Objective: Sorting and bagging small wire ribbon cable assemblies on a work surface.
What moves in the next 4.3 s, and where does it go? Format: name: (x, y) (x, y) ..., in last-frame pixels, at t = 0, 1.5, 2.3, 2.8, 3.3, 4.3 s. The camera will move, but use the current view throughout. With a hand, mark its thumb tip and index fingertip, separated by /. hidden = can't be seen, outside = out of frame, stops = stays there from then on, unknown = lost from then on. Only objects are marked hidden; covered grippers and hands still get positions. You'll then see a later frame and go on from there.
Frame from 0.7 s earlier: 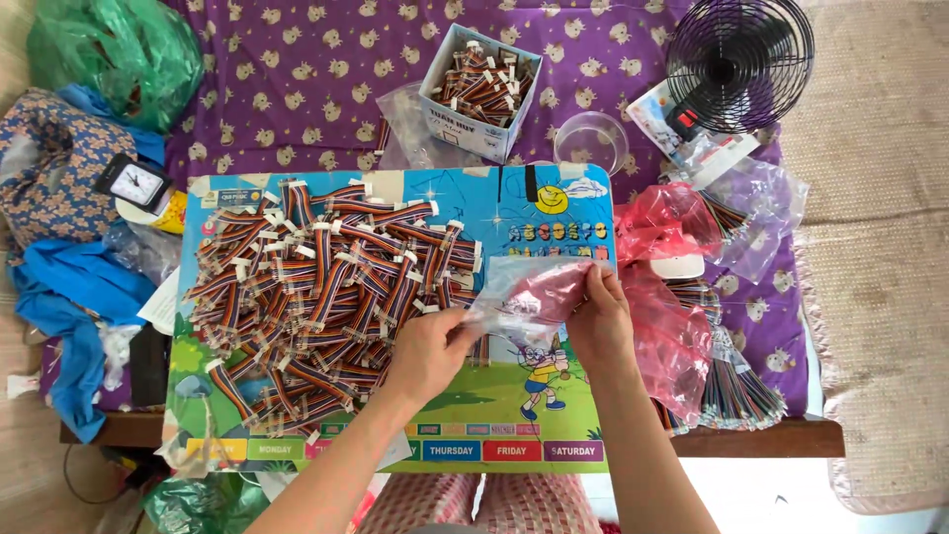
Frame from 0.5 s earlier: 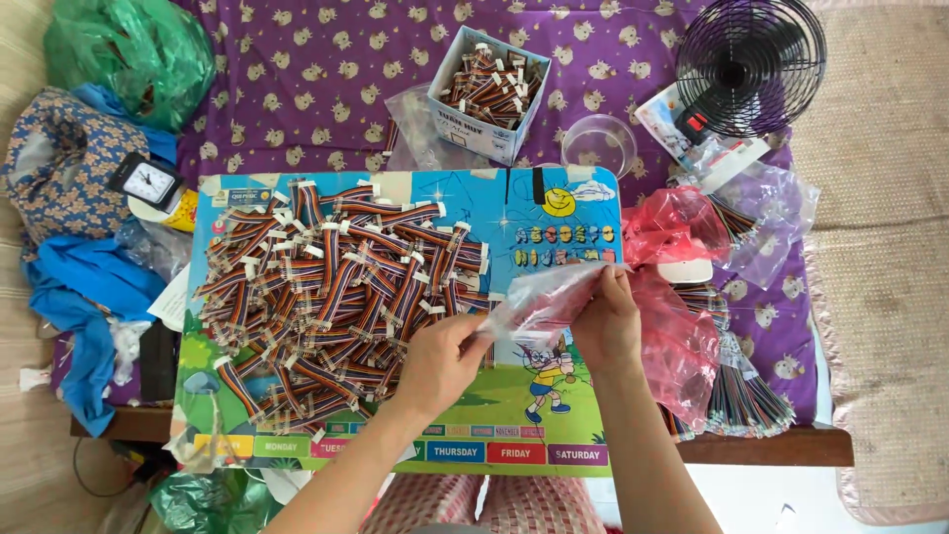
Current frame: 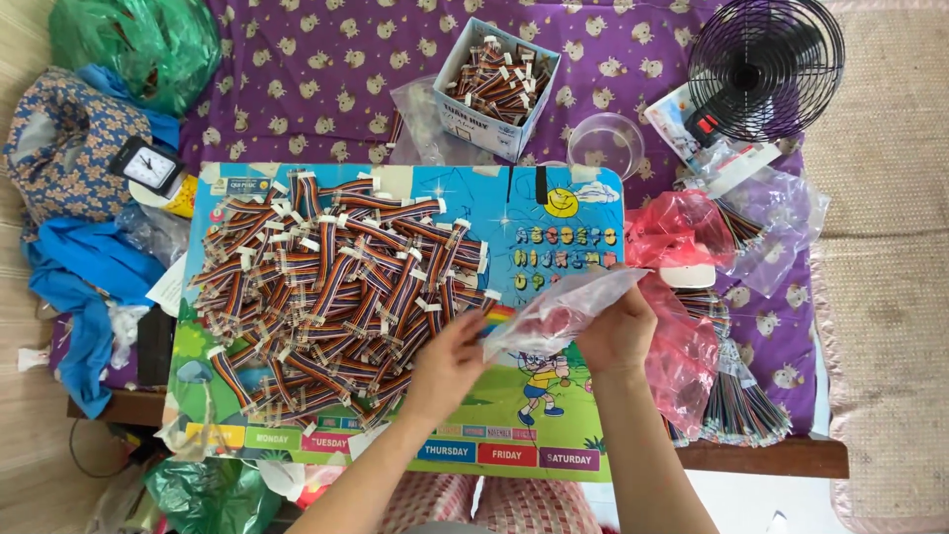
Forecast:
small clear printed zip bag: (560, 314) (549, 307) (520, 255) (492, 215) (429, 239) (145, 247)
bunch of small red plastic pieces: (566, 314) (555, 311) (536, 336) (527, 324) (535, 320) (535, 320)
small white paper label: hidden hidden (521, 326) (521, 326) (469, 343) (148, 278)
left hand: (499, 356)/(483, 313) (497, 343)/(510, 322) (497, 312)/(506, 297) (484, 283)/(489, 272) (430, 291)/(436, 290) (143, 271)/(115, 270)
right hand: (626, 273)/(615, 272) (618, 256)/(581, 231) (617, 257)/(595, 247) (499, 360)/(510, 328) (468, 369)/(472, 365) (566, 240)/(571, 225)

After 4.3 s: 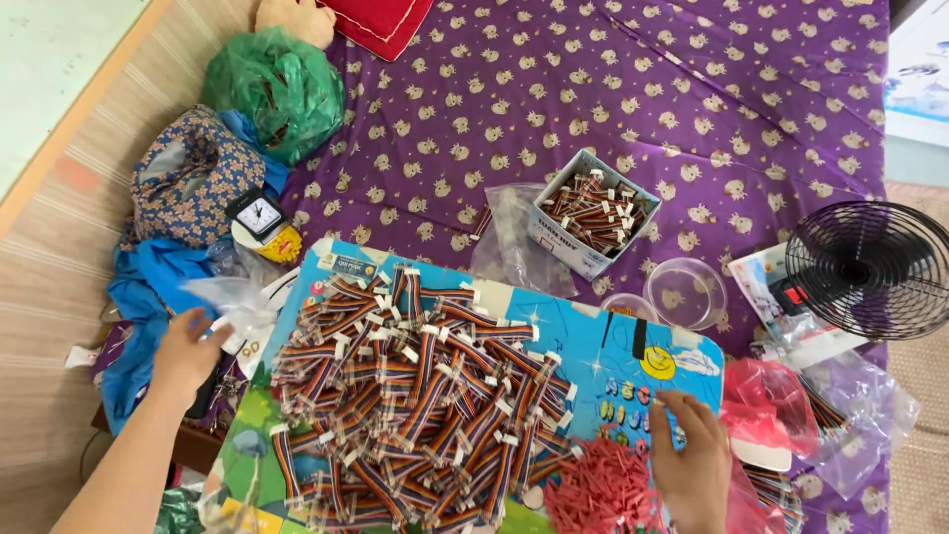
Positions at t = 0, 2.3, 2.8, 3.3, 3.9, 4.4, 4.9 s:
large clear plastic bag: (519, 237) (519, 237) (519, 237) (517, 236) (436, 169) (517, 221) (749, 368)
short ribbon cable with white connectors: (480, 224) (447, 271) (443, 276) (503, 259) hidden hidden hidden
left hand: (226, 325)/(201, 316) (418, 286)/(420, 283) (426, 291)/(419, 287) (486, 252)/(499, 258) (426, 163)/(431, 160) unknown

